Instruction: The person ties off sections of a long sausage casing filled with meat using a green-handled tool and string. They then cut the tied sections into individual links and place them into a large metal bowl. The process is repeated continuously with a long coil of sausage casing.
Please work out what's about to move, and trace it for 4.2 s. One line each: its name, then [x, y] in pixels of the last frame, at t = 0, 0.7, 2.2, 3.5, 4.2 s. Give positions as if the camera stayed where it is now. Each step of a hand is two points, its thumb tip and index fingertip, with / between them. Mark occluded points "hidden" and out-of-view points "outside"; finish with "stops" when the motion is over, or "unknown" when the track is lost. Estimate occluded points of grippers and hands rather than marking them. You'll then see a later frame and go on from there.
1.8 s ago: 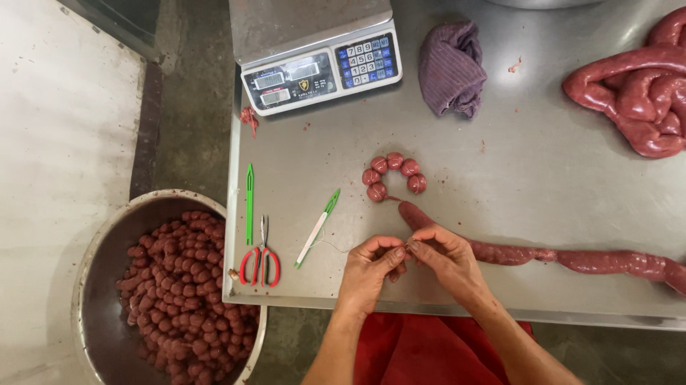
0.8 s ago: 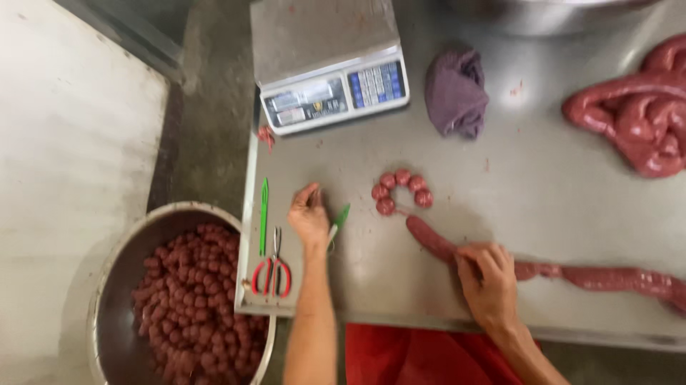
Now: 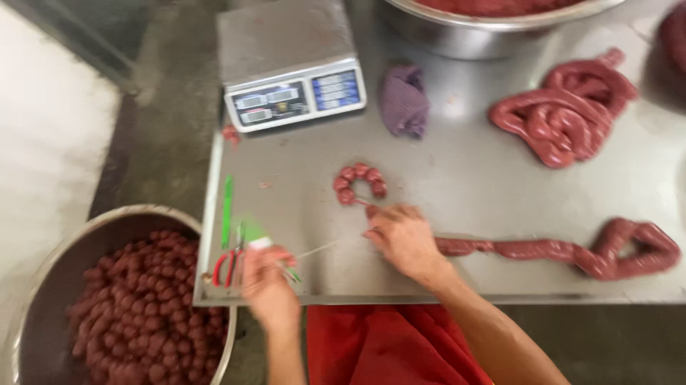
green netting needle wound with white string: [268, 251] [443, 203] [342, 190] [328, 287] [396, 139]
left hand: [275, 251]/[273, 244] [431, 210]/[422, 203] [353, 198]/[359, 198] [314, 307]/[315, 304] [395, 161]/[393, 162]
right hand: [366, 236]/[369, 221] [389, 258]/[383, 238] [372, 240]/[385, 232] [397, 244]/[402, 228] [401, 228]/[388, 220]

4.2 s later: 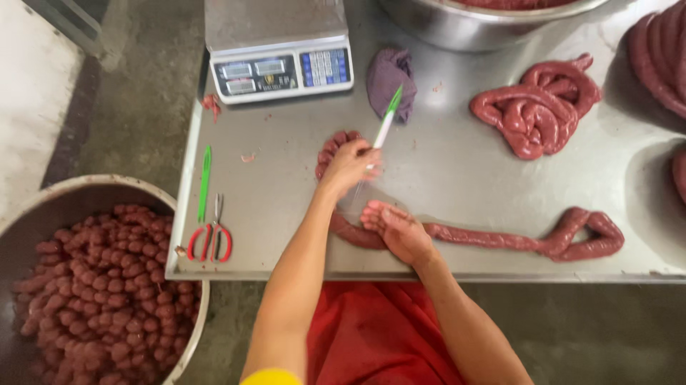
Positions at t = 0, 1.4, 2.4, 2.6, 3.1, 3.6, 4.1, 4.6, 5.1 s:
green netting needle wound with white string: [383, 130] hidden [458, 191] [368, 188] [359, 234] [312, 313] [309, 263] [335, 239] [365, 211]
long meat-filled sausage casing: [493, 240] [487, 243] [502, 244] [499, 246] [498, 247] [494, 243] [516, 247] [485, 245] [503, 244]
chain of tied round sausage links: [330, 150] [318, 171] [320, 169] [323, 165] [316, 173] [315, 182] [320, 185] stops
left hand: [380, 153]/[378, 154] [198, 370]/[227, 343] [442, 212]/[441, 206] [356, 213]/[359, 194] [354, 238]/[353, 224] [319, 322]/[319, 311] [301, 280]/[302, 254] [373, 208]/[366, 197] [356, 220]/[361, 206]
right hand: [382, 219]/[370, 211] [345, 229]/[351, 228] [368, 255]/[361, 230] [370, 255]/[363, 230] [360, 249]/[365, 232] [353, 241]/[359, 235] [384, 237]/[389, 220] [352, 251]/[349, 232] [378, 229]/[371, 225]

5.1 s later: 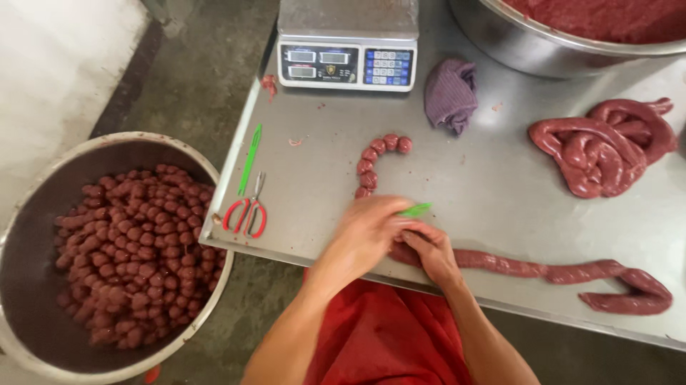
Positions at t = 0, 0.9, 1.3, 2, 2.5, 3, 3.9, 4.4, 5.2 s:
green netting needle wound with white string: [405, 213] [349, 265] [331, 302] [404, 212] [432, 186] [364, 208] [382, 271] [311, 257] [410, 191]
long meat-filled sausage casing: [536, 271] [530, 265] [534, 268] [529, 266] [523, 261] [514, 263] [508, 258] [517, 254] [511, 264]
chain of tied round sausage links: [368, 180] [370, 178] [370, 179] [368, 170] [370, 157] [362, 173] [361, 169] [364, 166] [366, 166]
left hand: [395, 221]/[402, 207] [351, 275]/[364, 265] [348, 307]/[351, 286] [373, 193]/[370, 170] [425, 197]/[422, 192] [364, 222]/[365, 206] [383, 281]/[395, 278] [307, 266]/[306, 252] [401, 206]/[388, 187]
right hand: [406, 233]/[400, 228] [379, 241]/[390, 234] [380, 235]/[382, 237] [380, 238]/[384, 229] [403, 231]/[395, 220] [387, 231]/[384, 218] [365, 240]/[370, 233] [394, 225]/[396, 224] [370, 249]/[369, 225]

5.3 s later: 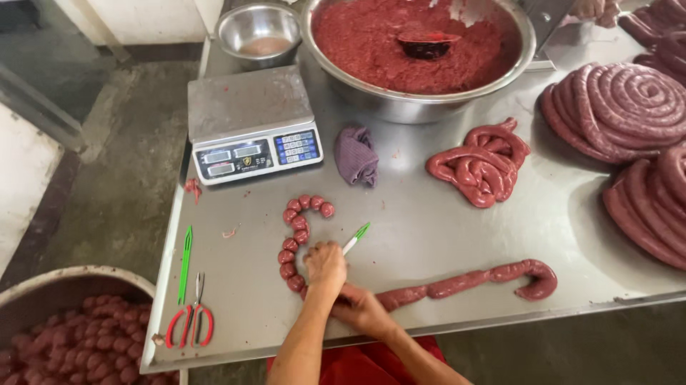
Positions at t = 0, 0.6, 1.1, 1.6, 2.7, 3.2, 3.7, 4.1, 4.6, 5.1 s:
green netting needle wound with white string: [347, 247] [308, 307] [395, 310] outside outside [309, 314] [104, 384] outside [305, 297] [383, 340]
chain of tied round sausage links: [292, 245] [295, 241] [299, 241] [297, 245] [303, 248] [304, 252] [309, 245] [303, 240] [295, 248] [305, 248]
left hand: [351, 262]/[338, 250] [295, 315]/[300, 296] [381, 321]/[383, 306] outside outside [297, 335]/[293, 317] [171, 375]/[188, 367] outside [290, 318]/[291, 305] [387, 355]/[381, 338]
right hand: [334, 311]/[325, 296] [342, 295]/[333, 289] [323, 308]/[327, 292] [317, 302]/[329, 294] [337, 292]/[344, 303] [342, 300]/[340, 294] [347, 289]/[346, 290] [343, 284]/[346, 284] [332, 295]/[330, 288] [342, 291]/[335, 298]

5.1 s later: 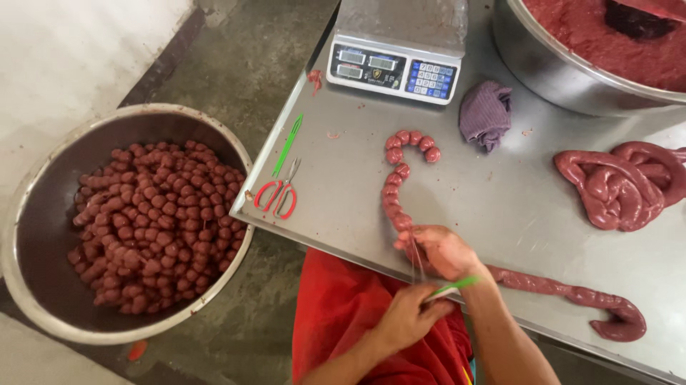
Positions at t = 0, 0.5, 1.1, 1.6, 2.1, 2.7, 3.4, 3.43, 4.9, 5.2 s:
green netting needle wound with white string: [441, 292] [314, 239] [420, 264] [310, 179] [334, 164] stops
red-handled scissors: [280, 192] [280, 192] [280, 192] [280, 192] [305, 203] [388, 270] [392, 269] [393, 268] [286, 181] [286, 181]
long meat-filled sausage casing: [541, 284] [541, 285] [529, 274] [511, 286] [542, 290] [539, 277] [510, 277] [510, 277] [457, 216] [534, 250]
left hand: [448, 306]/[446, 289] [316, 257]/[316, 261] [423, 279]/[424, 270] [314, 192]/[320, 194] [307, 218]/[298, 199] [388, 292]/[393, 267] [388, 278]/[396, 263] [389, 278]/[397, 263] [275, 184]/[268, 174] [457, 260]/[467, 239]
right hand: [414, 234]/[404, 237] [415, 219]/[411, 225] [414, 239]/[400, 239] [405, 226]/[406, 226] [410, 237]/[401, 231] [416, 241]/[405, 233] [424, 251]/[411, 244] [424, 250]/[410, 244] [334, 223]/[327, 206] [614, 302]/[658, 311]

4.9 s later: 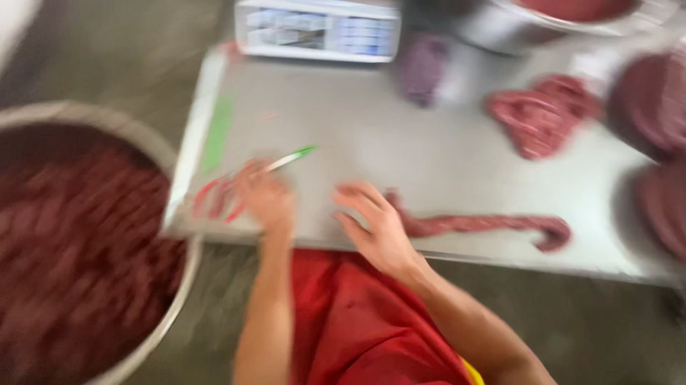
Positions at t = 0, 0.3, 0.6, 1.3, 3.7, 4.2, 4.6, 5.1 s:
green netting needle wound with white string: [281, 163] [281, 163] [281, 163] [281, 163] hidden [276, 175] [389, 193] [376, 230]
long meat-filled sausage casing: [477, 224] [529, 258] [533, 268] [490, 268] [545, 269] [515, 287] [554, 296] [548, 297]
left hand: [271, 173]/[264, 161] [456, 264]/[468, 244] [458, 255]/[457, 236] [421, 246]/[425, 224] [427, 243]/[444, 223] [373, 186]/[378, 164] [434, 201]/[439, 185] [413, 217]/[415, 213]
right hand: [344, 221]/[339, 203] [580, 306]/[616, 315] [598, 310]/[602, 303] [516, 236]/[524, 228] [540, 258]/[550, 245] [504, 290]/[509, 272] [442, 209]/[437, 204] [434, 186]/[429, 183]

